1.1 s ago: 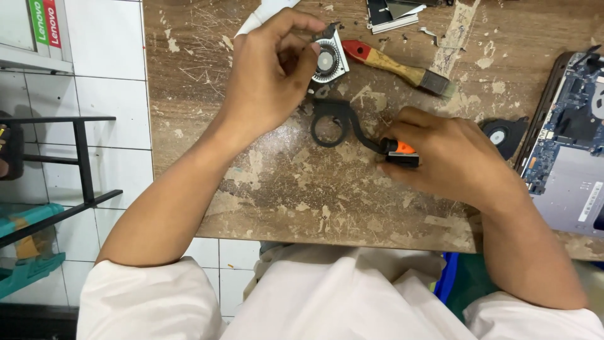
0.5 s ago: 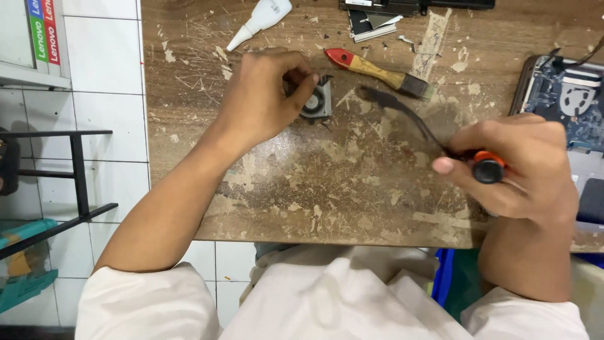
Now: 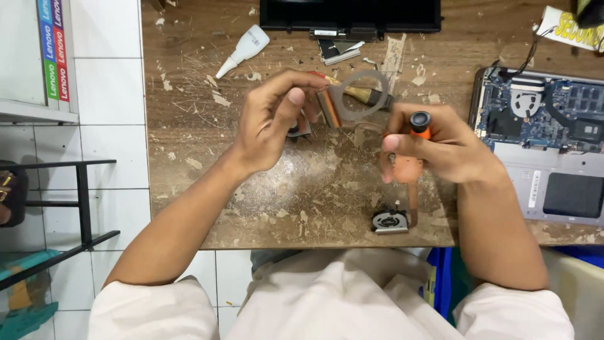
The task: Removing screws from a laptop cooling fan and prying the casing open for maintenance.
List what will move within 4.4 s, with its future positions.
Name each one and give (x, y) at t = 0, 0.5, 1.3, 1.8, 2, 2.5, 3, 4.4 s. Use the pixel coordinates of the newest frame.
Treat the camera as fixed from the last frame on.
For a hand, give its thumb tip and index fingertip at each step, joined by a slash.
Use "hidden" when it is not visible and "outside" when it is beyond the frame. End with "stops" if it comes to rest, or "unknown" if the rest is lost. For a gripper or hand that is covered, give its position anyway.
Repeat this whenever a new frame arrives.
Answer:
copper heat pipe assembly with fan: (407, 170) (371, 175) (362, 194) (367, 197) (368, 197) (367, 195) (369, 189) (368, 183)
orange and black screwdriver: (420, 130) (393, 121) hidden hidden hidden hidden hidden hidden
left hand: (297, 91)/(325, 87) (332, 93)/(342, 77) (347, 112)/(349, 115) (344, 122)/(345, 132) (343, 124)/(347, 137) (345, 121)/(351, 131) (338, 115)/(346, 120) (351, 132)/(347, 114)
right hand: (374, 144)/(382, 159) (371, 127)/(367, 130) (363, 108)/(361, 100) (361, 117)/(359, 116) (360, 117)/(360, 115) (365, 106)/(358, 106) (367, 126)/(369, 131) (380, 108)/(370, 124)

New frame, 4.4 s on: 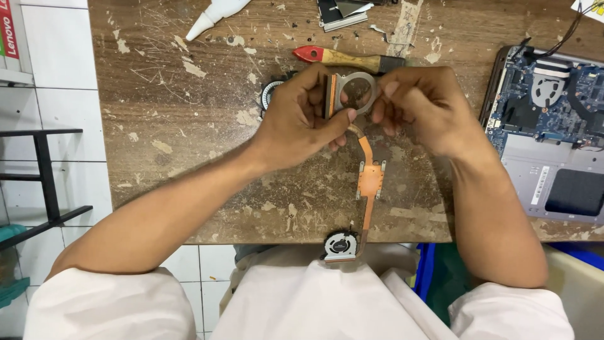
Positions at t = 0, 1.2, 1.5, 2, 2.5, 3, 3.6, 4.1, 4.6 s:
copper heat pipe assembly with fan: (370, 179) (373, 180) (376, 179) (377, 176) (373, 179) (372, 176) (310, 180) (298, 176) (303, 168)
left hand: (353, 118)/(349, 96) (356, 123)/(356, 94) (354, 123)/(355, 98) (354, 121)/(352, 88) (351, 121)/(352, 89) (352, 115)/(349, 88) (344, 99)/(372, 82) (342, 108)/(357, 126) (346, 107)/(356, 74)
right hand: (389, 90)/(376, 110) (360, 109)/(361, 118) (359, 112)/(361, 121) (358, 110)/(364, 119) (359, 105)/(363, 121) (374, 92)/(369, 105) (373, 95)/(365, 95) (370, 87)/(367, 69) (369, 101)/(367, 66)

